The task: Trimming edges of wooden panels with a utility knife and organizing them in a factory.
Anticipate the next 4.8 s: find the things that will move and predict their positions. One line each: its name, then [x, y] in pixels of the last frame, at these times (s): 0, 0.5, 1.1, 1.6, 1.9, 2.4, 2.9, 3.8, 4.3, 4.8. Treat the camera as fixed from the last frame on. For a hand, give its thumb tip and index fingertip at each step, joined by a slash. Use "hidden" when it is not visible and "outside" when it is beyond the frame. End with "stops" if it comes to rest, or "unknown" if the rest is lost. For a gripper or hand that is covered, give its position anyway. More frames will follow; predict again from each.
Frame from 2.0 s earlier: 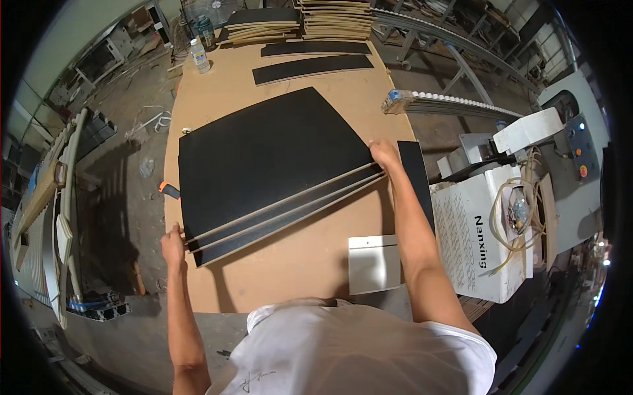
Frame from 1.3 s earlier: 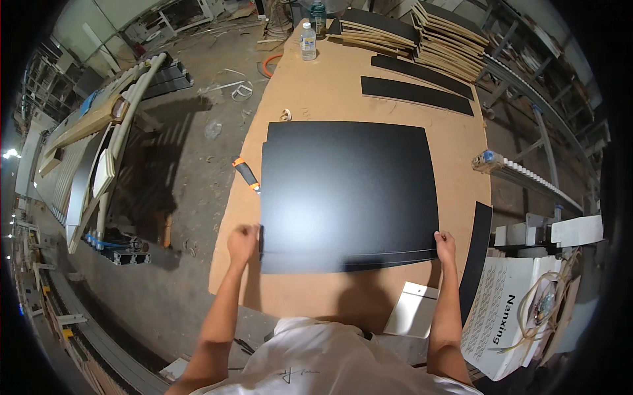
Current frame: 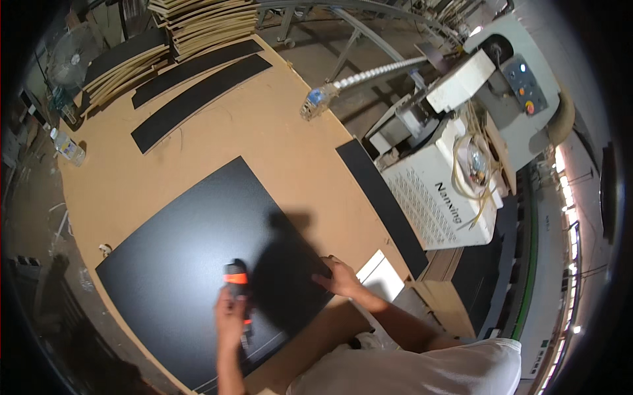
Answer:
stack of black wooden panels: [203, 269] [203, 269] [203, 261] [208, 260] [206, 272] [205, 270] [187, 265] stops
single black wooden panel: hidden hidden hidden [473, 109] [473, 109] [473, 109] [473, 109] [451, 111] [448, 178] [451, 379]
orange and black utility knife: [238, 296] [339, 304] [381, 280] [387, 272] [387, 272] [387, 272] [384, 269] [382, 272] [391, 271] [391, 271]
left hand: [243, 297]/[242, 287] [326, 334]/[312, 311] [198, 361]/[173, 366] [179, 363]/[161, 368] [178, 360]/[160, 359] [174, 357]/[157, 359] [275, 257]/[244, 245] [359, 144]/[361, 147] [235, 232]/[230, 243] [221, 382]/[226, 371]
right hand: [315, 278]/[319, 264] [323, 305]/[318, 300] [355, 298]/[375, 270] [340, 267]/[354, 244] [292, 261]/[306, 240] [292, 263]/[306, 241] [364, 272]/[382, 257] [361, 279]/[379, 264] [382, 194]/[365, 194] [365, 247]/[329, 238]

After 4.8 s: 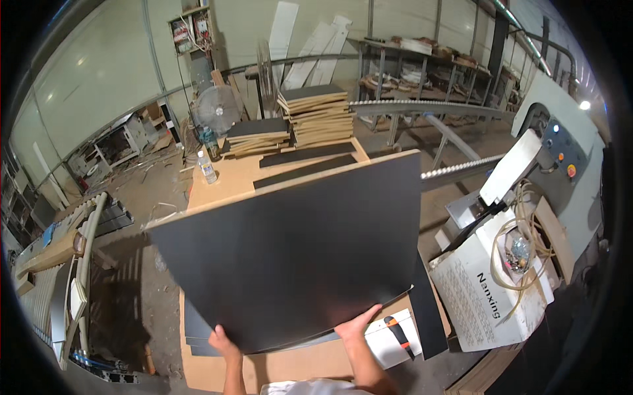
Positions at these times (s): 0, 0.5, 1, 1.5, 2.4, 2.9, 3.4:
stack of black wooden panels: [198, 334] [198, 334] [198, 334] [198, 334] [231, 311] [234, 365] [228, 374]
single black wooden panel: [297, 257] [253, 322] [141, 322] [176, 287] [187, 310] [208, 366] [189, 380]
left hand: [217, 326]/[226, 330] [207, 355]/[215, 355] [183, 330]/[190, 345] [193, 324]/[175, 319] [189, 312]/[190, 317] [177, 360]/[176, 354] [185, 325]/[194, 332]
right hand: [382, 305]/[357, 290] [377, 320]/[347, 304] [333, 330]/[319, 321] [318, 337]/[321, 349] [320, 329]/[341, 324] outside [325, 388]/[333, 392]

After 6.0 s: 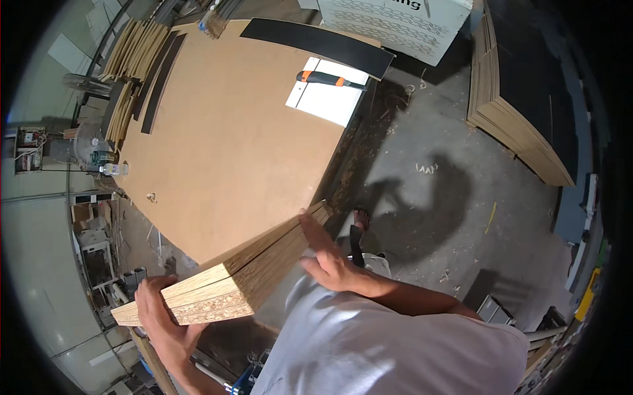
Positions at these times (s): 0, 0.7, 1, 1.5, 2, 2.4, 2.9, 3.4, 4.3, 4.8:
stack of black wooden panels: [237, 276] [235, 288] [232, 281] [251, 266] [259, 294] [243, 284] [257, 272] [247, 271] [236, 274] [242, 274]
orange and black utility knife: [324, 79] [315, 80] [341, 95] [359, 214] [327, 210] [324, 204] [338, 252] [336, 248] [329, 232] [330, 230]
left hand: [222, 315]/[166, 288] [213, 322]/[164, 293] [214, 318]/[166, 287] [247, 311]/[178, 281] [229, 331]/[186, 310] [249, 343]/[177, 301] [214, 339]/[131, 291] [206, 341]/[118, 300] [187, 344]/[117, 303] [217, 337]/[143, 290]
right hand: [302, 260]/[305, 218] [307, 87]/[322, 82] [331, 99]/[337, 89] [352, 198]/[355, 208] [323, 204]/[320, 214] [321, 200]/[322, 206] [334, 251]/[333, 245] [333, 248]/[331, 243] [327, 230]/[321, 229] [326, 220]/[322, 223]

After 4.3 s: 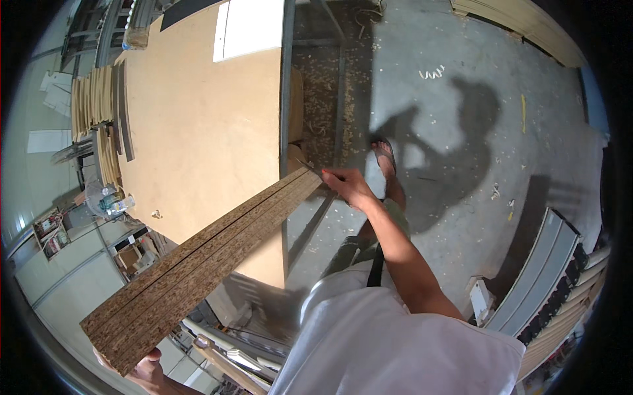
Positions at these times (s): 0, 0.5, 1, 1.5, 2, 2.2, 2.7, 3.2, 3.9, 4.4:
stack of black wooden panels: [203, 262] [207, 261] [153, 280] [181, 255] [172, 242] [154, 245] [129, 260] [125, 292] [133, 290] [143, 303]
orange and black utility knife: [329, 175] [328, 172] [366, 183] [309, 223] [250, 146] [209, 149] [202, 291] [185, 333] [187, 336] [218, 362]
left hand: [147, 350]/[98, 320] [164, 341]/[110, 303] [187, 330]/[117, 279] [160, 323]/[134, 306] [170, 322]/[158, 319] [147, 303]/[139, 303] [120, 269]/[119, 265] [135, 297]/[95, 258] [110, 260]/[111, 236] [105, 262]/[112, 240]
right hand: [323, 173]/[321, 174] [317, 162]/[315, 167] [350, 174]/[349, 170] [298, 217]/[309, 193] [237, 135]/[241, 130] [192, 146]/[194, 139] [197, 299]/[191, 284] [177, 325]/[168, 319] [175, 314]/[178, 340] [203, 343]/[204, 361]

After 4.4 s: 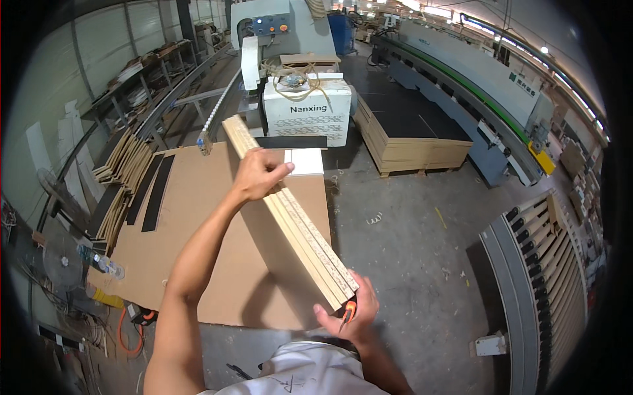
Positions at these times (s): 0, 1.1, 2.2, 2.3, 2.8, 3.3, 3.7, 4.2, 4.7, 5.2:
stack of black wooden panels: [289, 217] [305, 224] [332, 208] [330, 206] [352, 194] [363, 192] [358, 192] [359, 191] [355, 192] [350, 192]
orange and black utility knife: [348, 312] [392, 295] [368, 265] [363, 265] [357, 262] [354, 264] [356, 265] [356, 267] [358, 268] [360, 263]
left hand: [289, 168]/[274, 177] [285, 226]/[252, 205] [320, 195]/[294, 177] [319, 196]/[293, 177] [345, 191]/[318, 165] [361, 189]/[337, 169] [353, 191]/[330, 170] [358, 190]/[331, 165] [357, 189]/[326, 168] [354, 186]/[319, 164]
right hand: [319, 306]/[351, 272] [384, 290]/[387, 288] [368, 260]/[362, 268] [364, 259]/[357, 268] [354, 253]/[351, 263] [351, 255]/[348, 265] [354, 256]/[350, 267] [352, 258]/[349, 268] [355, 259]/[353, 269] [358, 255]/[353, 264]

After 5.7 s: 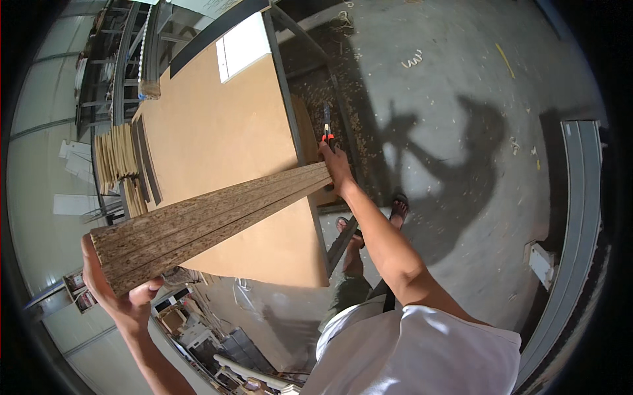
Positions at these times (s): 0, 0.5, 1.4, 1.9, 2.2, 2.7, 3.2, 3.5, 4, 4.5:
stack of black wooden panels: [208, 219] [211, 220] [211, 220] [209, 219] [207, 217] [212, 218] [170, 240] [127, 275] [180, 240] [159, 255]
orange and black utility knife: [328, 140] [343, 190] [342, 188] [339, 183] [339, 183] [342, 174] [367, 184] [399, 189] [261, 100] [187, 170]
left hand: [156, 292]/[78, 238] [152, 293]/[87, 241] [132, 288]/[95, 255] [126, 283]/[93, 254] [136, 288]/[79, 236] [158, 283]/[89, 228] [188, 264]/[136, 234] [194, 276]/[141, 245] [192, 266]/[146, 246] [190, 273]/[144, 241]
right hand: [321, 144]/[318, 155] [341, 190]/[342, 183] [340, 188]/[338, 192] [336, 184]/[335, 183] [338, 184]/[336, 184] [332, 168]/[330, 172] [356, 181]/[359, 179] [389, 189]/[390, 185] [282, 111]/[271, 97] [221, 125]/[231, 126]

